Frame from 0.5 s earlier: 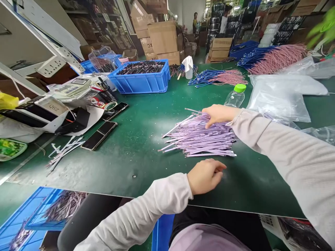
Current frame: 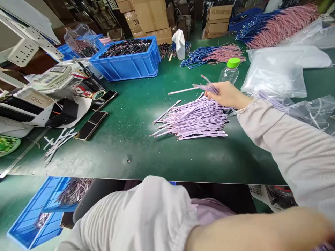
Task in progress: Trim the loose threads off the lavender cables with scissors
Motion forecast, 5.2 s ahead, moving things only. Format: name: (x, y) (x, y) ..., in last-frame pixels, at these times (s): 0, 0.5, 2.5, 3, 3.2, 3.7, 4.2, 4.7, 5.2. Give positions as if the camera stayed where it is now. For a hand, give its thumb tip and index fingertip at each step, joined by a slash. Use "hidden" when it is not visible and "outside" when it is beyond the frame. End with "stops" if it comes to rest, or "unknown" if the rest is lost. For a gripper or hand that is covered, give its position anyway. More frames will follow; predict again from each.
bundle of lavender cables: (210, 89) (259, 101) hidden (280, 122) (271, 125) (227, 199) (226, 202) (222, 204) (223, 204)
right hand: (207, 94)/(206, 97) (250, 85)/(255, 88) unknown

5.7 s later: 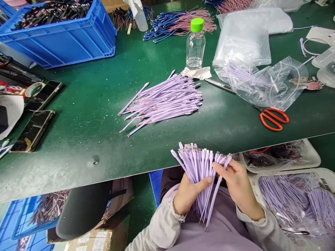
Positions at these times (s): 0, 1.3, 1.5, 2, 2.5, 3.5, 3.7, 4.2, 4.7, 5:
left hand: (213, 177)/(206, 164) (209, 177)/(207, 175) (209, 179)/(208, 178) (208, 178)/(204, 167) (204, 175)/(204, 170) (207, 179)/(204, 173) (199, 174)/(198, 172) (205, 176)/(203, 172) (199, 173)/(198, 169) (201, 174)/(201, 175)
right hand: (213, 165)/(214, 164) (212, 164)/(209, 167) (208, 167)/(207, 166) (211, 163)/(206, 158) (209, 165)/(208, 161) (208, 164)/(206, 161) (208, 165)/(206, 166) (204, 167)/(202, 164) (204, 164)/(204, 156) (206, 167)/(205, 169)

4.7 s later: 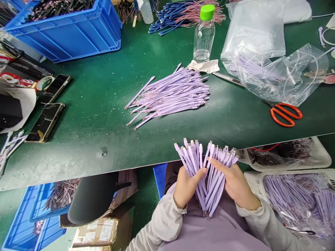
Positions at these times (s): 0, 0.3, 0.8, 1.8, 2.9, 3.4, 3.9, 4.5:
left hand: (206, 167)/(204, 163) (207, 168)/(207, 170) (210, 172)/(208, 169) (207, 168)/(206, 165) (209, 171)/(208, 169) (209, 170)/(208, 171) (204, 170)/(206, 165) (193, 169)/(202, 163)
right hand: (212, 158)/(210, 151) (214, 162)/(211, 163) (213, 162)/(210, 160) (213, 161)/(209, 156) (209, 162)/(208, 156) (209, 162)/(209, 155) (211, 162)/(212, 160) (208, 164)/(207, 160)

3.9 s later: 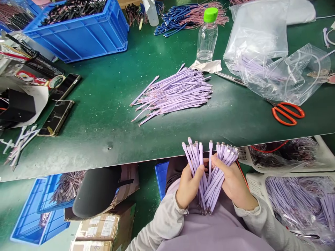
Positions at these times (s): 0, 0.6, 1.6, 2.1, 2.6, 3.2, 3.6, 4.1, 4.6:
left hand: (205, 165)/(207, 161) (195, 165)/(203, 160) (203, 170)/(208, 185) (195, 163)/(197, 164) (193, 158)/(195, 152) (194, 160)/(195, 150) stops
right hand: (212, 157)/(213, 156) (209, 160)/(208, 156) (202, 164)/(201, 151) (199, 167)/(197, 154) (195, 175)/(194, 160) (196, 173)/(196, 162) stops

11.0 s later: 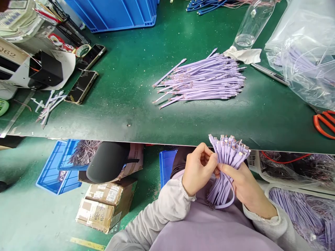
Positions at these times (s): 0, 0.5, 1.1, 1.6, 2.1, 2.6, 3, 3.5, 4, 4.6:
bundle of lavender cables: (226, 170) (225, 170) (225, 169) (224, 170) (231, 159) (225, 168) (224, 168) (227, 167) (224, 160) (224, 163)
left hand: (219, 154)/(212, 159) (218, 154)/(212, 159) (214, 148)/(208, 155) (206, 148)/(211, 153) (250, 174)/(251, 186) (241, 175)/(241, 176) (233, 167)/(231, 163) (231, 164)/(230, 165) (229, 150)/(223, 157) (231, 152)/(225, 157)
right hand: (216, 162)/(217, 166) (215, 161)/(217, 164) (215, 164)/(214, 164) (218, 162)/(214, 157) (231, 165)/(225, 148) (225, 154)/(215, 154) (231, 155)/(228, 162) (243, 150)/(236, 152) (232, 160)/(234, 177) (234, 160)/(233, 164)

